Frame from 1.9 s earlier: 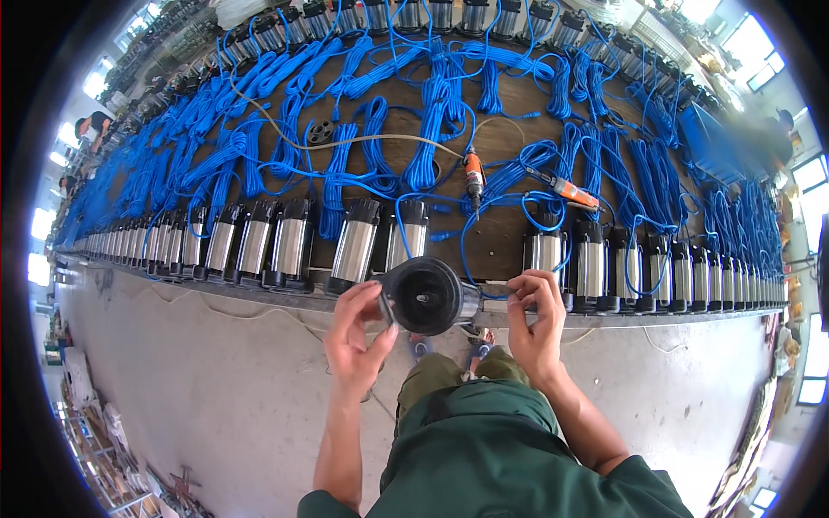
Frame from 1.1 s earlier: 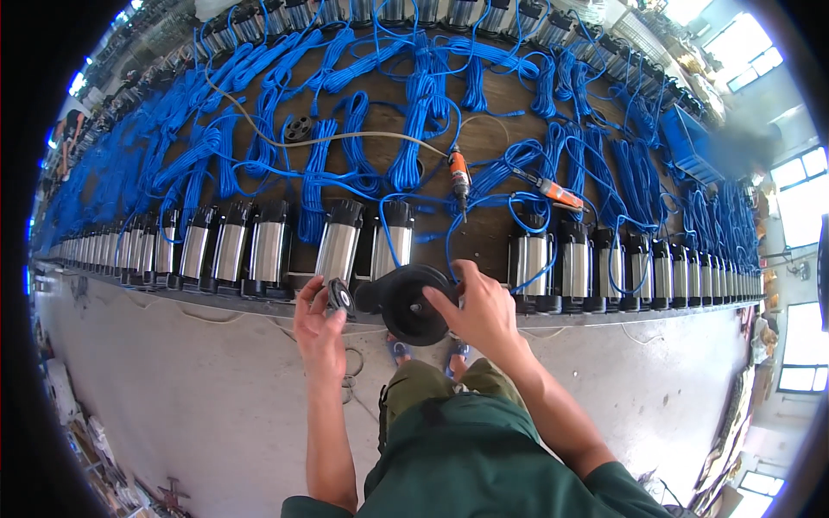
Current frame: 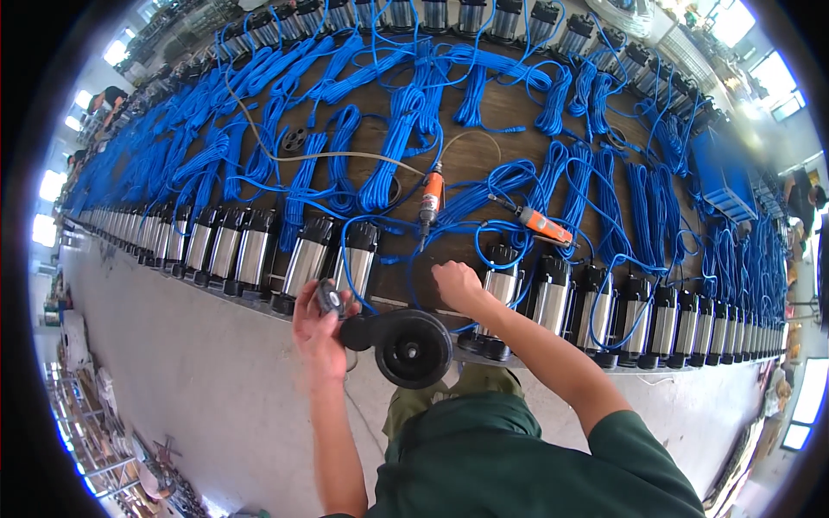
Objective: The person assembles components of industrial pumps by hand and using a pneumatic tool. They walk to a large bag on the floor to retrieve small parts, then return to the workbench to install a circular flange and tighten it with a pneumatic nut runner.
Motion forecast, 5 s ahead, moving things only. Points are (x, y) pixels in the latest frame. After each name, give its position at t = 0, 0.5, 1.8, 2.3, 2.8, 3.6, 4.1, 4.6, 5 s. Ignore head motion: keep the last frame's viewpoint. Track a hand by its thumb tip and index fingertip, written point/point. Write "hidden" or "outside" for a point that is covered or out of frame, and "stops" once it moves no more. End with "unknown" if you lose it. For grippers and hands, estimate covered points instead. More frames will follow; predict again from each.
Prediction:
dark metal flange: (330, 299) (392, 292) (392, 288) (382, 288) (387, 287) (389, 287) (388, 286) (386, 289) (376, 295)
left hand: (334, 316)/(315, 281) (406, 301)/(374, 272) (409, 300)/(367, 261) (398, 299)/(358, 270) (402, 298)/(363, 267) (404, 300)/(364, 267) (403, 301)/(365, 267) (408, 304)/(352, 269) (409, 300)/(343, 270)
right hand: (442, 283)/(441, 279) (440, 276)/(446, 263) (413, 288)/(418, 279) (410, 275)/(415, 261) (460, 260)/(462, 258) (385, 243)/(392, 244) (436, 259)/(441, 253) (404, 280)/(405, 274) (382, 303)/(388, 294)

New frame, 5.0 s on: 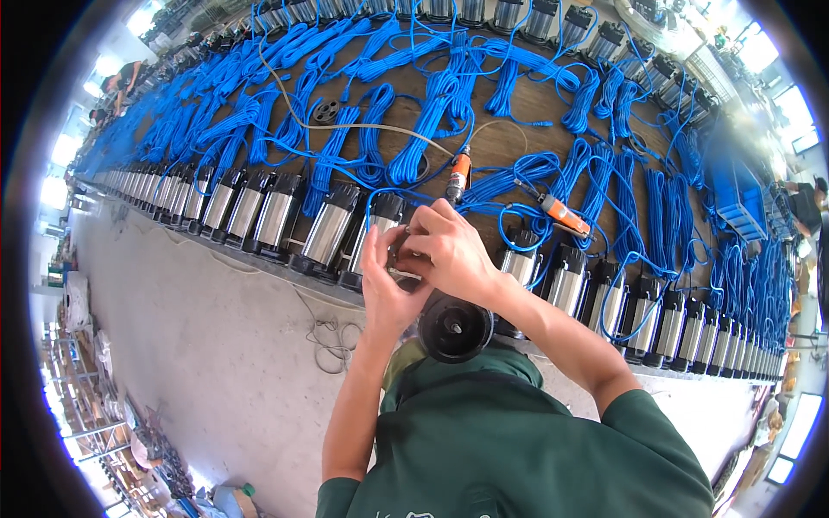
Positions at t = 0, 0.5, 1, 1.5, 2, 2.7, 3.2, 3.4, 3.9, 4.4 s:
dark metal flange: (403, 255) (404, 257) (401, 260) (417, 255) (406, 253) (457, 340) (453, 340) (452, 334) stops
left hand: (432, 266)/(375, 224) (431, 273)/(384, 220) (431, 267)/(379, 224) (431, 269)/(381, 225) (430, 263)/(380, 227) (418, 259)/(416, 247) (410, 252)/(406, 243) (406, 251)/(402, 243) (411, 255)/(405, 245) (408, 259)/(398, 255)
right hand: (407, 265)/(414, 256) (414, 270)/(414, 260) (406, 267)/(409, 250) (426, 249)/(437, 221) (408, 270)/(431, 239) (479, 345)/(444, 328) (474, 333)/(442, 337) (478, 327)/(445, 335) (474, 340)/(454, 336) (429, 188)/(464, 172)

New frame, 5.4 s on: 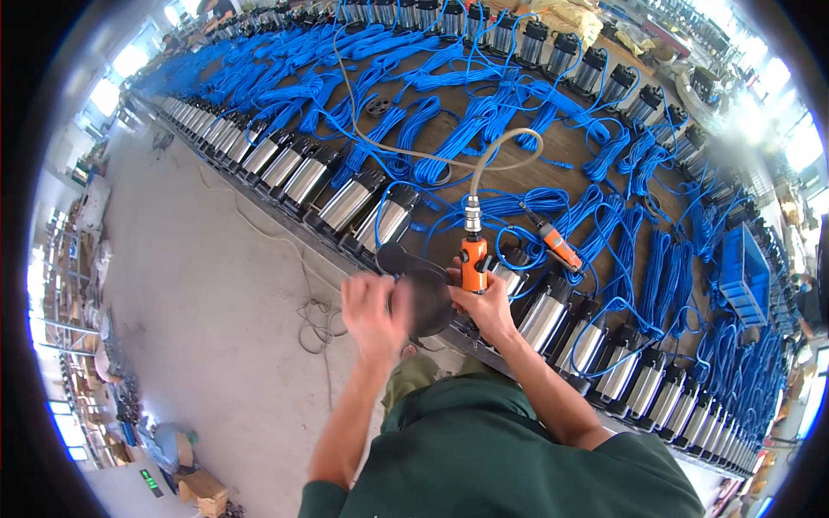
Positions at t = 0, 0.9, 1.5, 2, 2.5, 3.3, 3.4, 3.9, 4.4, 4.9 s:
steel pump with black housing: (420, 298) (428, 296) (404, 252) (407, 281) (413, 277) (423, 272) stops
dark metal flange: (421, 306) (428, 304) (402, 256) (401, 289) (414, 285) (419, 280) (418, 280) stops
orange pneumatic nut runner with hose: (474, 263) (524, 297) (469, 235) (446, 223) (443, 243) (444, 227) (437, 221) (427, 214) (408, 218) (402, 213)
left hand: (401, 282)/(392, 287) (425, 323)/(419, 288) (406, 278)/(387, 248) (393, 305)/(384, 275) (399, 297)/(388, 266) (404, 298)/(390, 271) (404, 298)/(390, 272) (407, 297)/(391, 272) (409, 294)/(391, 276) (410, 287)/(394, 273)
right hand: (447, 288)/(452, 271) (483, 302)/(484, 272) (423, 240)/(422, 210) (405, 235)/(400, 203) (406, 250)/(398, 217) (402, 234)/(402, 209) (396, 227)/(394, 204) (387, 227)/(385, 206) (375, 231)/(372, 218) (371, 226)/(365, 204)

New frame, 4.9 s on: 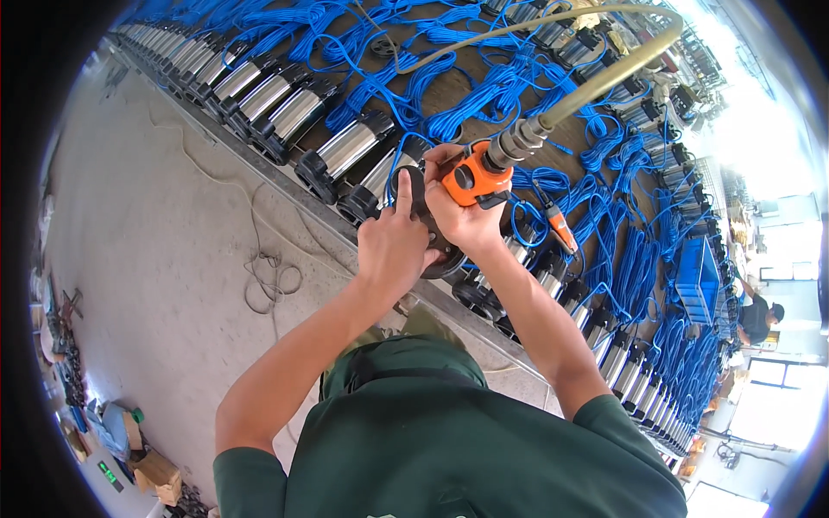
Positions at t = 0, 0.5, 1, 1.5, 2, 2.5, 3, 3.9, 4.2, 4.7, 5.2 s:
orange pneumatic nut runner with hose: (475, 176) (522, 209) (531, 218) (526, 223) (538, 220) (534, 215) (529, 221) (518, 230) (520, 229) (528, 217) (522, 176)
left hand: (433, 255)/(415, 237) (431, 261)/(411, 240) (428, 258)/(413, 246) (432, 261)/(411, 240) (435, 258)/(414, 235) (436, 257)/(414, 236) (437, 257)/(416, 235) (427, 249)/(420, 242) (427, 247)/(421, 239) (424, 256)/(389, 228) (426, 257)/(405, 236)
right hand: (430, 183)/(429, 156) (460, 215)/(458, 179) (472, 220)/(475, 187) (472, 227)/(470, 191) (481, 222)/(483, 189) (476, 218)/(477, 188) (471, 225)/(471, 196) (462, 231)/(459, 200) (465, 230)/(463, 202) (470, 223)/(469, 180) (465, 184)/(463, 150)

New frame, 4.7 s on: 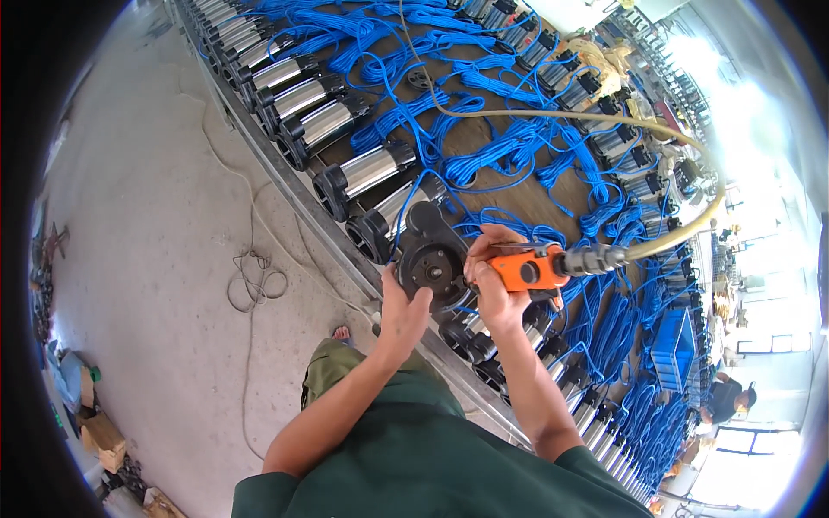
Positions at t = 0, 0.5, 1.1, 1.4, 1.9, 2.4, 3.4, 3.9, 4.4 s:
steel pump with black housing: (433, 265) (435, 267) (435, 267) (430, 265) (426, 262) (422, 263) (408, 291) (430, 327) hidden
dark metal flange: (433, 272) (435, 275) (437, 275) (435, 272) (431, 270) (422, 280) (404, 299) hidden hidden
orange pneumatic nut runner with hose: (527, 269) (528, 231) (506, 232) (499, 253) (491, 251) (476, 257) (515, 201) (536, 194) (539, 199)
left hand: (422, 289)/(393, 256) (425, 290)/(407, 266) (423, 290)/(407, 265) (421, 286)/(402, 260) (427, 284)/(406, 261) (427, 284)/(408, 261) (426, 233)/(406, 241) (425, 351)/(400, 362) unknown
right hand: (476, 266)/(483, 227) (478, 229)/(483, 198) (456, 236)/(455, 196) (444, 257)/(442, 221) (436, 257)/(438, 222) (419, 264)/(420, 237) (517, 217)/(521, 215) (519, 187)/(530, 179) (447, 235)/(441, 210)

